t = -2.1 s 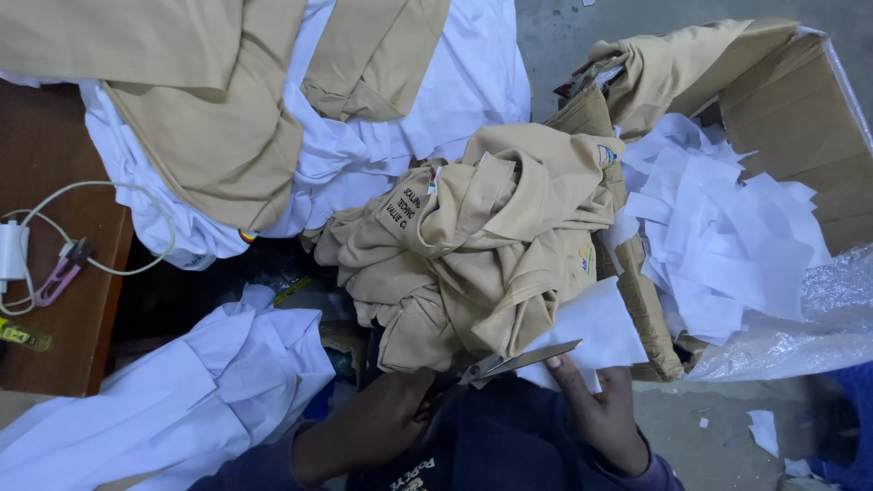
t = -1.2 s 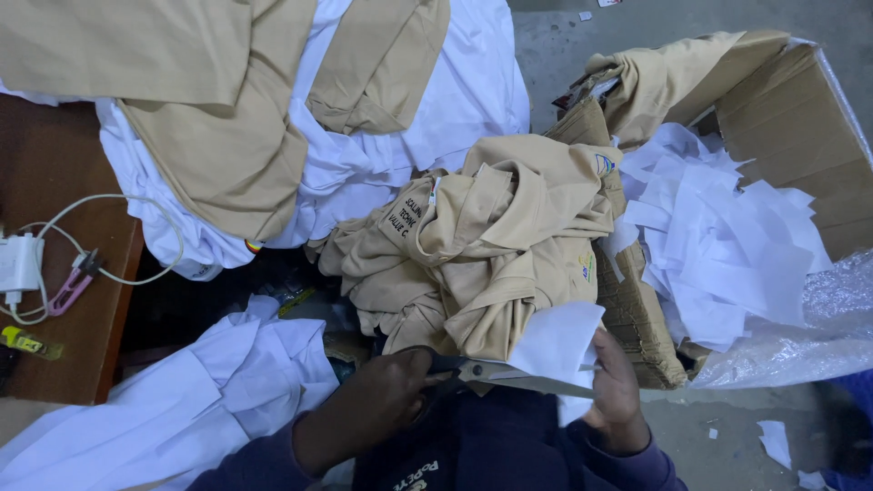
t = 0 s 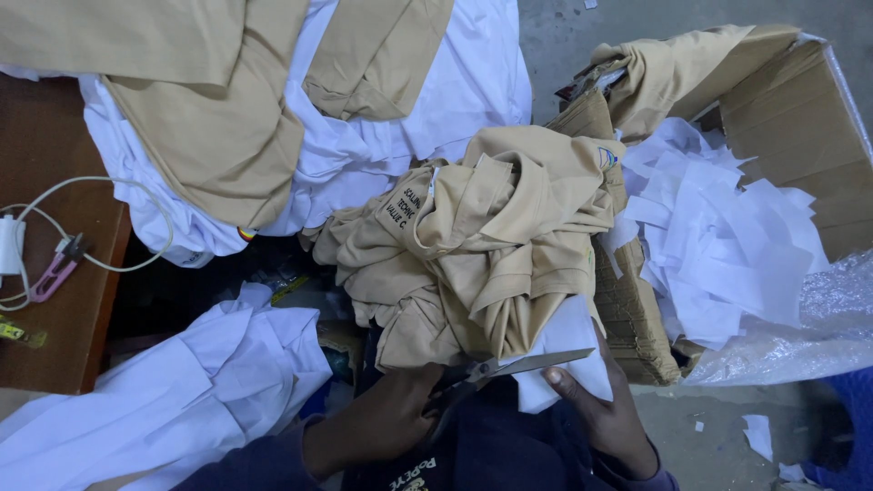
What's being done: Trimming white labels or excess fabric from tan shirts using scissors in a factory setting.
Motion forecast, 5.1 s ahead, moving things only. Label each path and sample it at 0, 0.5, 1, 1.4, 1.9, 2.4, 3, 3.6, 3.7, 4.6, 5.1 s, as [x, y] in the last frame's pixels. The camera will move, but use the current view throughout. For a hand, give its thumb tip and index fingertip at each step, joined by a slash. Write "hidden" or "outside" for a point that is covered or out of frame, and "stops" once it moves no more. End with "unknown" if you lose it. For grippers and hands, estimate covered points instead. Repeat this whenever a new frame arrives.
large black-handled scissors: [484, 370] [479, 368] [464, 363] [446, 375] [471, 378] [487, 376] [455, 230] [292, 241] [275, 288] [352, 255] [234, 236]
tan polo shirt: [507, 245] [505, 245] [505, 247] [510, 244] [510, 245] [511, 243] [512, 261] [471, 250] [461, 259] [480, 259] [464, 256]
white backing fabric scrap: [566, 355] [544, 356] [559, 378] [572, 383] [564, 394] [556, 399] hidden hidden hidden hidden hidden
left hand: [446, 409]/[460, 374] [433, 415]/[442, 394] [398, 389]/[413, 372] [398, 406]/[403, 394] [418, 417]/[418, 398] [443, 407]/[453, 376] [460, 281]/[421, 243] [384, 290]/[365, 238] [367, 362]/[366, 299] [383, 288]/[370, 255] [316, 264]/[304, 246]
right hand: [552, 371]/[570, 310] [527, 378]/[552, 326] [598, 332]/[544, 333] [571, 365]/[567, 375] [553, 377]/[546, 377] [546, 380]/[548, 373] [736, 232]/[774, 239] [504, 316]/[536, 246] [495, 279]/[524, 233] [536, 265]/[536, 260] [607, 263]/[612, 278]

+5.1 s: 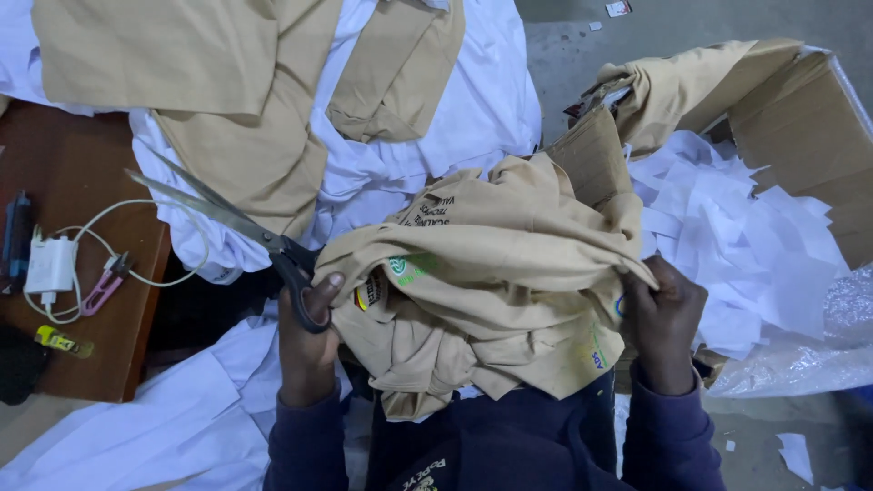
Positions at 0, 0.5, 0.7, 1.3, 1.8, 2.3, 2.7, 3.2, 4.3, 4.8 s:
large black-handled scissors: [273, 243] [435, 261] [494, 286] [456, 305] [98, 442] outside outside [314, 318] [531, 262] [497, 279]
tan polo shirt: [484, 259] [498, 271] [514, 268] [532, 283] [248, 417] outside outside hidden [39, 418] [39, 418]
tan polo shirt: hidden hidden hidden hidden hidden [472, 274] [472, 274] [466, 286] [511, 287] [518, 289]
left hand: [346, 268]/[335, 252] [464, 325]/[459, 298] [505, 344]/[493, 325] [500, 371]/[464, 287] [103, 465]/[118, 418] outside outside [356, 343]/[357, 332] [534, 332]/[528, 314] [508, 318]/[495, 293]
right hand: [622, 267]/[628, 282] [504, 308]/[525, 221] [518, 287]/[542, 217] [573, 261]/[581, 229] [456, 325]/[434, 284] [464, 313]/[450, 294] [467, 310]/[455, 291] [500, 300]/[533, 267] [568, 340]/[500, 343] [541, 292]/[524, 286]

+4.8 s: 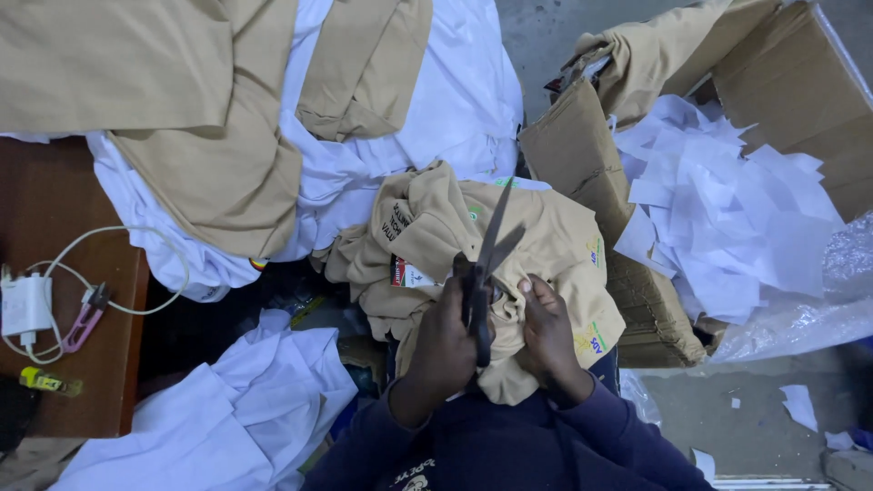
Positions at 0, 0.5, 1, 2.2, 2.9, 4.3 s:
large black-handled scissors: [480, 273] [467, 293] [421, 269] [409, 249] [464, 270] [435, 396]
tan polo shirt: [505, 280] [500, 270] [503, 268] [493, 278] [486, 276] [474, 274]
white backing fabric strip: hidden hidden hidden [509, 218] [512, 230] [545, 273]
white backing fabric piece: hidden [512, 282] [497, 282] [514, 283] [528, 292] hidden
left hand: [495, 312]/[479, 288] [496, 333]/[492, 319] [479, 304]/[459, 316] [461, 294]/[445, 273] [483, 333]/[472, 312] [411, 448]/[406, 442]
right hand: [528, 280]/[511, 275] [519, 256]/[504, 260] [509, 332]/[549, 273] [533, 283]/[554, 253] [568, 304]/[606, 263] [549, 287]/[535, 282]

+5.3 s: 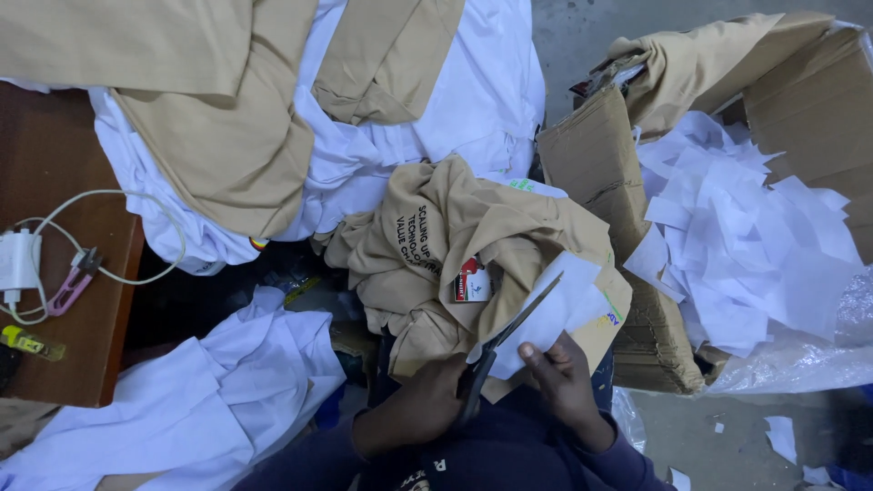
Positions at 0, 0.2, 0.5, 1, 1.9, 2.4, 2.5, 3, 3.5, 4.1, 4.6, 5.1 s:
large black-handled scissors: [488, 349] [496, 338] [488, 314] [582, 209] [437, 273] [481, 277] [500, 289] [469, 371] [492, 342] [500, 336] [475, 334] [465, 352]
tan polo shirt: [491, 266] [494, 268] [499, 270] [516, 279] [500, 280] [505, 282] [506, 282] [502, 278] [506, 276] [503, 270] [503, 274] [505, 266]
white backing fabric strip: [548, 314] [548, 316] [549, 307] [752, 222] hidden hidden hidden hidden hidden hidden hidden hidden
white backing fabric piece: hidden hidden hidden [544, 307] [511, 267] [548, 267] [550, 267] [596, 275] [592, 286] [589, 309] [571, 326] [569, 341]
left hand: [483, 400]/[476, 387] [484, 382]/[490, 367] [471, 368]/[482, 356] [563, 253]/[555, 228] [497, 312]/[480, 279] [486, 314]/[476, 303] [480, 329]/[482, 306] [453, 415]/[453, 417] [473, 398]/[473, 378] [482, 372]/[478, 361] [425, 349]/[422, 344] [434, 384]/[425, 368]
right hand: [527, 346]/[519, 342] [521, 349]/[516, 351] [532, 334]/[524, 332] [776, 254]/[762, 258] [571, 237]/[573, 254] [487, 318]/[498, 295] [491, 313]/[499, 294] [575, 299]/[552, 310] [559, 314]/[554, 332] [552, 336]/[550, 305] [628, 305]/[573, 290] [586, 340]/[579, 319]

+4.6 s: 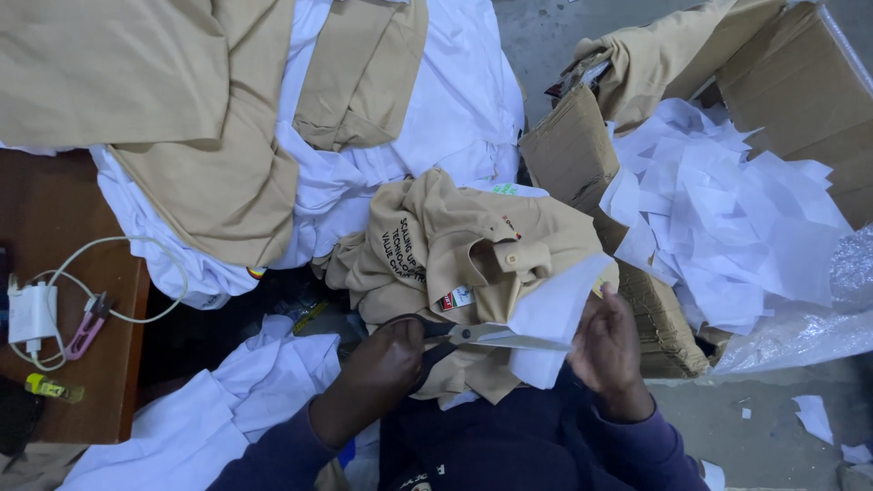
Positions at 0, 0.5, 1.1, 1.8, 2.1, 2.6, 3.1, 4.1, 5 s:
large black-handled scissors: [467, 334] [458, 352] [487, 332] [493, 339] [485, 342] [434, 349] [491, 292] [486, 335] [500, 344]
white backing fabric piece: [557, 316] [557, 331] [562, 330] [547, 350] [524, 383] [554, 347] [572, 420] [605, 252] [610, 283]
left hand: [419, 353]/[416, 349] [430, 386]/[421, 372] [463, 355]/[444, 350] [480, 363]/[455, 358] [441, 369]/[435, 357] [407, 375]/[399, 369] [525, 361]/[508, 336] [483, 382]/[480, 376] [492, 391]/[484, 375]
right hand: [605, 289]/[551, 281] [569, 328]/[563, 309] [567, 336]/[564, 302] [536, 356]/[549, 318] [576, 345]/[566, 309] [593, 302]/[585, 308] [551, 344]/[549, 328] [588, 277]/[570, 266] [547, 319]/[557, 297]

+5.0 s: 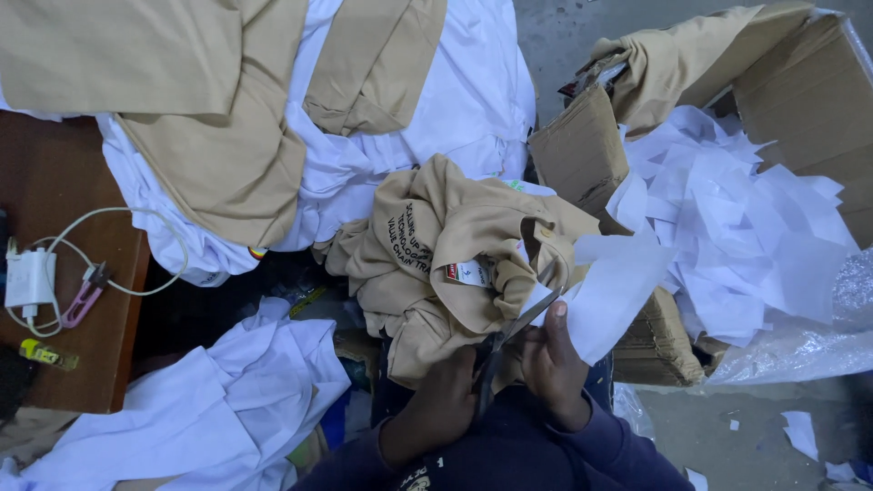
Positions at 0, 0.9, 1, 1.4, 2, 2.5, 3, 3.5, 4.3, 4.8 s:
large black-handled scissors: [496, 344] [458, 284] [469, 288] [531, 326] [471, 290] [483, 308] [477, 326] [395, 260] [391, 240] [389, 227]
tan polo shirt: [480, 266] [512, 274] [512, 274] [514, 270] [529, 293] [512, 296] [512, 284] [503, 286] [464, 288] [476, 276]
white backing fabric piece: [611, 289] [815, 261] hidden hidden hidden hidden hidden hidden hidden hidden
white embroidery backing sheet: hidden hidden hidden hidden [523, 375] [520, 396] [502, 383] [482, 357] [460, 325] [498, 300]
left hand: [486, 390]/[479, 373] [471, 340]/[471, 330] [481, 345]/[481, 336] [535, 388]/[529, 380] [521, 358]/[501, 350] [505, 387]/[500, 377] [487, 381]/[500, 355] [448, 295]/[437, 298] [481, 306]/[472, 292] [440, 269]/[433, 257]
right hand: [545, 322]/[557, 300] [761, 236]/[803, 233] [730, 245]/[802, 251] [594, 276]/[605, 284] [529, 398]/[526, 385] [562, 336]/[561, 316] [512, 345]/[501, 322] [530, 395]/[537, 367] [519, 371]/[505, 356] [539, 319]/[540, 307]

